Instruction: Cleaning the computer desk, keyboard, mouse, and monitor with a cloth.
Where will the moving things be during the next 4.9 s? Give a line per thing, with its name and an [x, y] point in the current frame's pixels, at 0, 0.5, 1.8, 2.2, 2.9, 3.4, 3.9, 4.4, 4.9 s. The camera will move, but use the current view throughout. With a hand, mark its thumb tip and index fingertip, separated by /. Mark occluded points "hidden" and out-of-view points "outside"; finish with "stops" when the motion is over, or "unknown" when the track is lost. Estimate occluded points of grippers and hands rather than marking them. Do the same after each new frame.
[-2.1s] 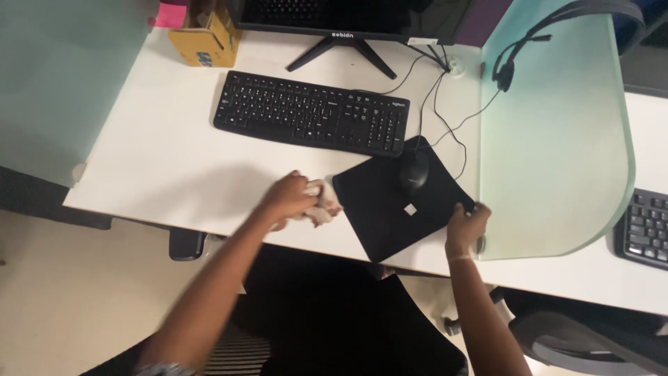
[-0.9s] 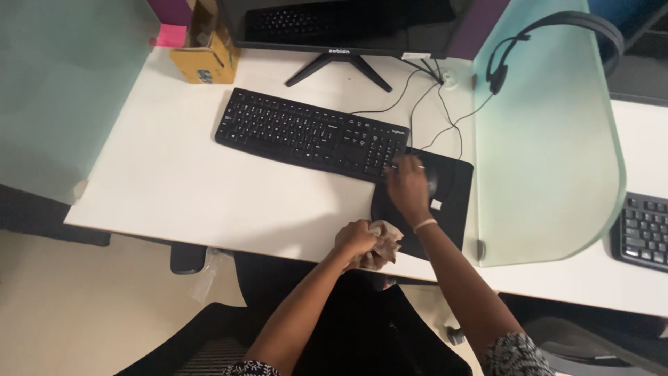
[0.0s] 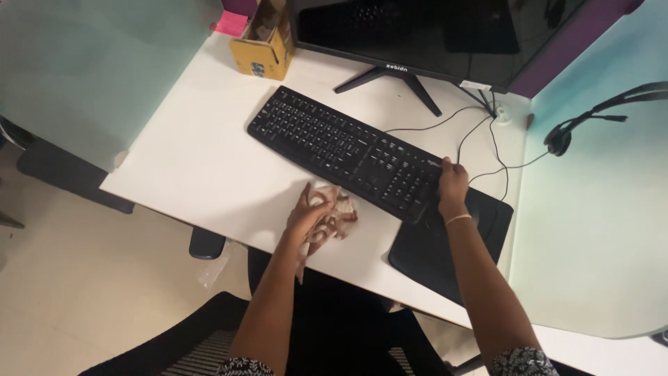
brown and white cloth: [332, 216] [312, 206] [237, 229] [244, 226] [242, 220] [309, 216] [350, 241] [362, 253] [365, 246]
black Logitech keyboard: [347, 154] [345, 168] [247, 189] [250, 187] [278, 204] stops
black mouse pad: [449, 245] [449, 245] [449, 245] [449, 245] [449, 245] [449, 245] [440, 266] [443, 271] [435, 255]
black wired mouse: [451, 224] [451, 224] [451, 224] [451, 224] [451, 224] [442, 230] [503, 319] stops
left hand: [332, 204]/[309, 184] [294, 172]/[302, 175] [205, 196]/[217, 207] [215, 198]/[231, 216] [236, 188]/[231, 197] [321, 174]/[304, 182] [368, 207]/[344, 212] [381, 223]/[360, 225] [392, 218]/[364, 222]
right hand: [445, 159]/[443, 169] [444, 190]/[427, 194] [358, 187]/[350, 194] [367, 185]/[362, 194] [388, 183]/[377, 190] [428, 232]/[448, 221] [429, 282]/[437, 282] [421, 295]/[433, 282] [435, 272]/[441, 273]

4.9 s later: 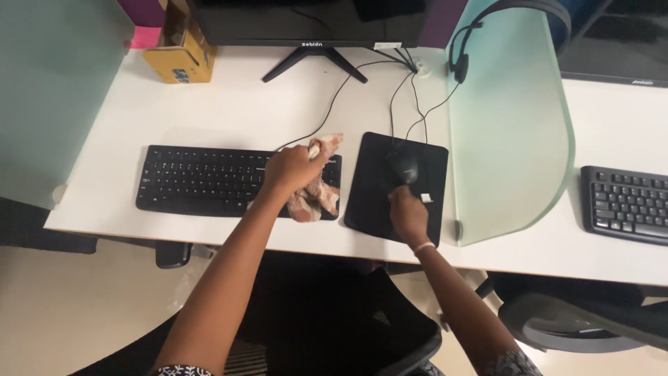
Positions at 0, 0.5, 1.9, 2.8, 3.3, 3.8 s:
brown and white cloth: [316, 186] [335, 185] [250, 77] outside [242, 11] [163, 8]
black mouse pad: [397, 188] [229, 179] stops
black headset: [509, 15] [509, 15] [297, 32] outside outside outside
left hand: [329, 152]/[310, 167] [352, 148]/[326, 157] [252, 46]/[230, 24] outside outside outside
right hand: [393, 195]/[398, 195] [457, 134]/[492, 124] [297, 44]/[300, 41] outside outside outside

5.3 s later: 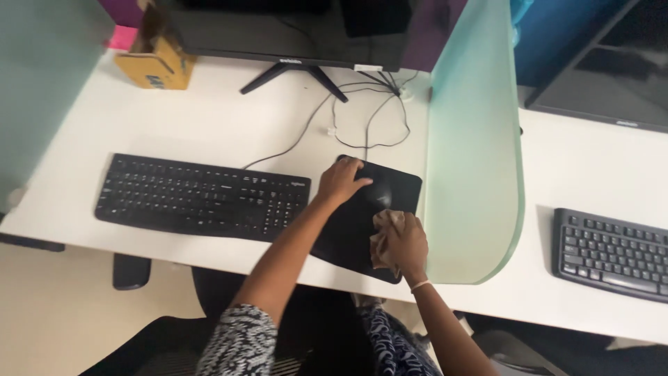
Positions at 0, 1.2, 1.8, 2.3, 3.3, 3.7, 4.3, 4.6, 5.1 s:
brown and white cloth: [384, 240] [428, 166] [439, 147] [431, 106] [423, 139] [415, 139] [403, 120] [399, 114] [397, 116]
thin black cable with white plug: [350, 145] [365, 158] [363, 121] [367, 115] [367, 119] [362, 111] [355, 104] [354, 97] [353, 105]
left hand: [368, 183]/[360, 170] [352, 155]/[356, 147] [355, 136]/[349, 133] [353, 91]/[349, 86] [356, 94]/[353, 88] [356, 94]/[351, 88] [347, 100]/[342, 95] [347, 100]/[342, 95] [347, 106]/[340, 99]
right hand: [390, 225]/[399, 218] [431, 159]/[449, 151] [434, 149]/[448, 141] [434, 105]/[438, 96] [395, 136]/[400, 126] [389, 133]/[408, 115] [379, 108]/[397, 92] [375, 100]/[394, 90] [378, 120]/[380, 115]

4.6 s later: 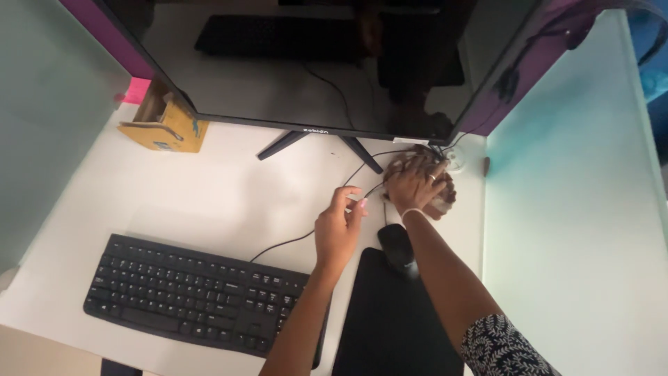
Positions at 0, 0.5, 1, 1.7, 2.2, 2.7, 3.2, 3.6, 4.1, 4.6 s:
brown and white cloth: [426, 183] [423, 181] [482, 230] [490, 303] [474, 317] [450, 336] [483, 349] [469, 350] [469, 353] [477, 365]
black mouse pad: [400, 322] [400, 322] [400, 322] [400, 322] [400, 322] [400, 322] [400, 322] [432, 317] [437, 313] [443, 314]
black wired mouse: [398, 251] [398, 251] [398, 251] [439, 260] [438, 325] [432, 345] [433, 342] [430, 339] [432, 332] [434, 330]
thin black cable with white plug: [371, 192] [369, 197] [408, 225] [409, 251] stops
left hand: [362, 200]/[356, 190] [361, 203]/[353, 192] [418, 234]/[411, 223] [457, 274]/[414, 248] [452, 355]/[417, 308] [451, 373]/[421, 330] [441, 337]/[393, 309] [437, 342]/[380, 311] [446, 351]/[406, 321] [448, 351]/[413, 323]
right hand: [398, 166]/[420, 153] [401, 186]/[403, 178] [500, 222]/[495, 213] [505, 298]/[507, 287] [492, 305]/[487, 293] [464, 333]/[455, 323] [493, 353]/[498, 339] [476, 348]/[482, 338] [479, 353]/[481, 342] [476, 367]/[486, 351]

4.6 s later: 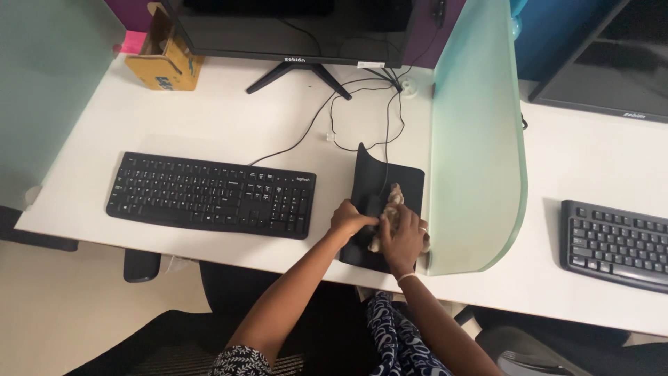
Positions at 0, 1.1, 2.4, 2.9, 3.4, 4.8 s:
brown and white cloth: [390, 216] [388, 137] [376, 264] [387, 305] [380, 287] [159, 236]
black mouse pad: [383, 212] [293, 139] [366, 184] [367, 211] [372, 205] [115, 202]
black wired mouse: [368, 211] [295, 129] [358, 175] [360, 215] [371, 213] hidden
black mesh office chair: [219, 334] [219, 334] [219, 334] [219, 334] [219, 334] [127, 306]
left hand: [377, 223]/[353, 210] [295, 135]/[283, 116] [348, 176]/[350, 171] [360, 219]/[350, 201] [354, 207]/[326, 184] [18, 267]/[17, 246]
right hand: [389, 217]/[398, 206] [369, 133]/[387, 117] [368, 257]/[376, 234] [386, 301]/[388, 299] [384, 274]/[381, 267] [140, 234]/[144, 223]

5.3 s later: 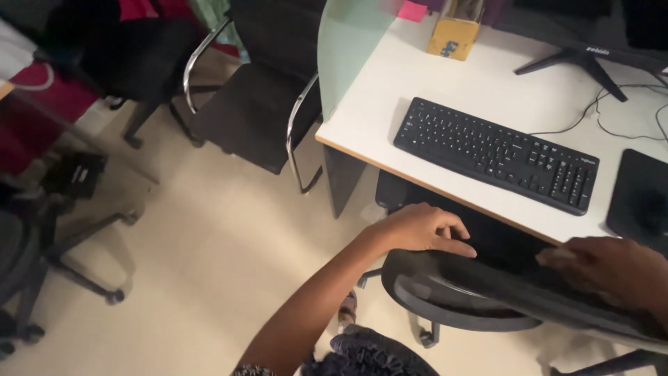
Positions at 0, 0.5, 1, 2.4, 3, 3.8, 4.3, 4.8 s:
brown and white cloth: [564, 261] [601, 330] [563, 239] [536, 162] [590, 178] [506, 158] [480, 141] [490, 126]
black mesh office chair: [522, 282] [531, 308] [531, 308] hidden hidden hidden hidden hidden
yellow cardboard box: [455, 31] [455, 31] [455, 31] [455, 31] [481, 93] [469, 100] [455, 87] [452, 77]
left hand: [467, 255]/[460, 238] [467, 159]/[469, 143] [456, 137]/[471, 125] [483, 128]/[488, 93] [471, 124]/[478, 108] [457, 125]/[455, 119] [428, 90]/[432, 85] [435, 85]/[432, 76]
right hand: [566, 277]/[540, 257] [596, 327]/[587, 331] [539, 227]/[532, 226] [540, 163]/[543, 154] [563, 166]/[580, 157] [498, 159]/[508, 150] [461, 140]/[477, 126] [468, 121]/[483, 118]

